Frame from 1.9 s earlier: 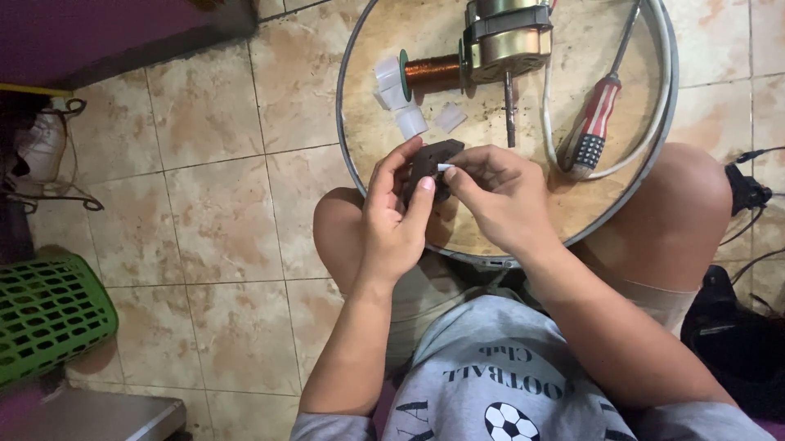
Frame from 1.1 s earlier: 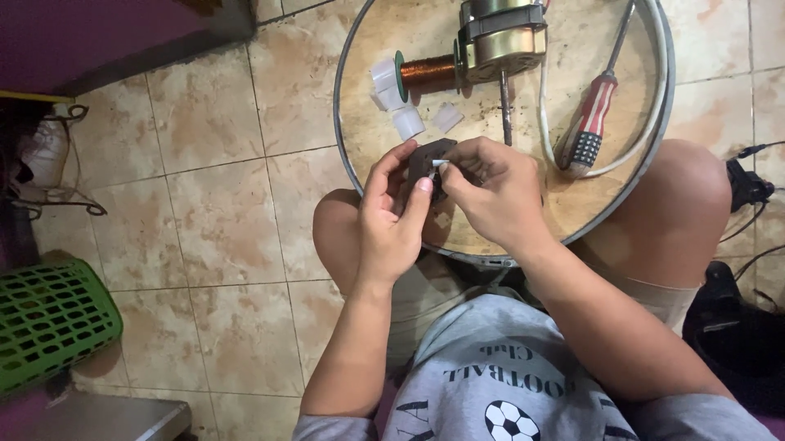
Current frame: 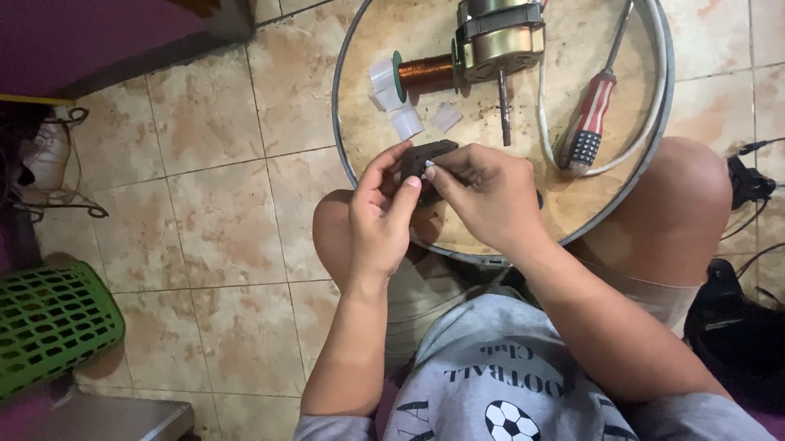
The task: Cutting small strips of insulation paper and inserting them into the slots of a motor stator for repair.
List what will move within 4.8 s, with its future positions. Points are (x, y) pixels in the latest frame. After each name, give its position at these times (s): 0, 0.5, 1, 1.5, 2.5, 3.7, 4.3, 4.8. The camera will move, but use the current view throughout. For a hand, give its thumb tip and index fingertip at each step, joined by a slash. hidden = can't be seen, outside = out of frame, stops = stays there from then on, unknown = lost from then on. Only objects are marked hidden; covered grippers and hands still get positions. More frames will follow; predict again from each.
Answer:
black-handled scissors: (538, 200) (538, 200) (538, 200) (538, 200) (538, 200) (493, 186) (491, 187) (493, 179)
left hand: (419, 182)/(410, 146) (410, 170)/(400, 139) (423, 177)/(403, 140) (422, 173)/(406, 140) (410, 169)/(408, 140) (421, 173)/(409, 144) (406, 171)/(393, 143) (389, 162)/(382, 137)
right hand: (435, 173)/(439, 168) (431, 175)/(431, 159) (440, 162)/(436, 143) (433, 168)/(430, 154) (427, 166)/(426, 148) (481, 183)/(478, 173) (501, 198)/(502, 180) (488, 191)/(503, 166)

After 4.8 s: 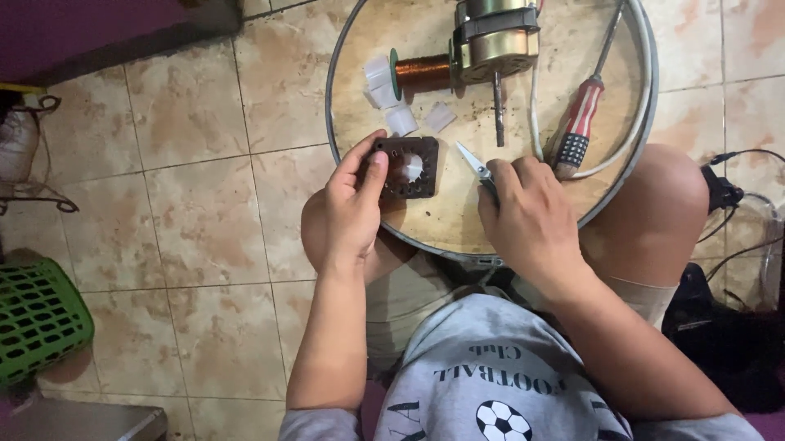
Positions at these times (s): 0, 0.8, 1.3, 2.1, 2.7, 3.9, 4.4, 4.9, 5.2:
black-handled scissors: (487, 179) (493, 192) (489, 187) (484, 205) (495, 204) (458, 219) (466, 226) stops
white insulation paper piece: (478, 209) (477, 205) hidden hidden (445, 186) (398, 164) (421, 187) stops
left hand: (386, 159)/(379, 134) (392, 174)/(380, 150) (394, 179)/(383, 151) (408, 185)/(396, 161) (441, 196)/(425, 184) (395, 177)/(401, 151) (413, 203)/(430, 172) stops
right hand: (482, 190)/(497, 165) (487, 200)/(495, 190) (479, 198)/(492, 172) (477, 215)/(488, 193) (469, 178)/(468, 162) (471, 275)/(498, 256) (477, 263)/(480, 258) stops

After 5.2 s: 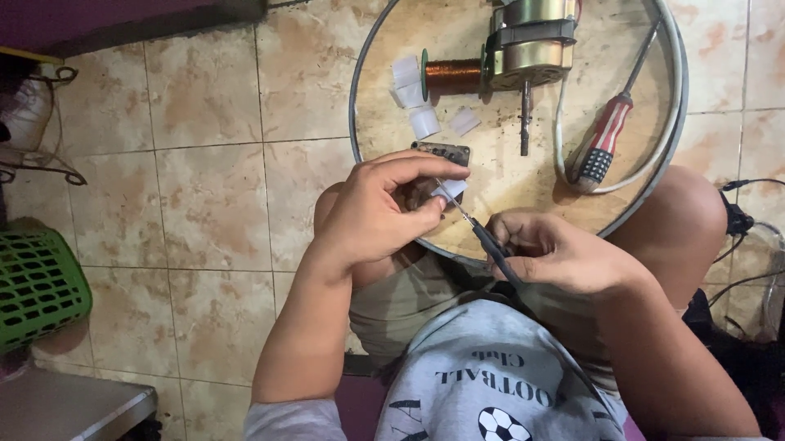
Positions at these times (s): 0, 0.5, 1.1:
white insulation paper piece: (450, 189) (450, 190) (439, 174)
left hand: (438, 208)/(460, 175) (438, 208)/(460, 177) (430, 198)/(444, 159)
right hand: (495, 271)/(495, 267) (493, 275)/(496, 272) (506, 269)/(513, 265)

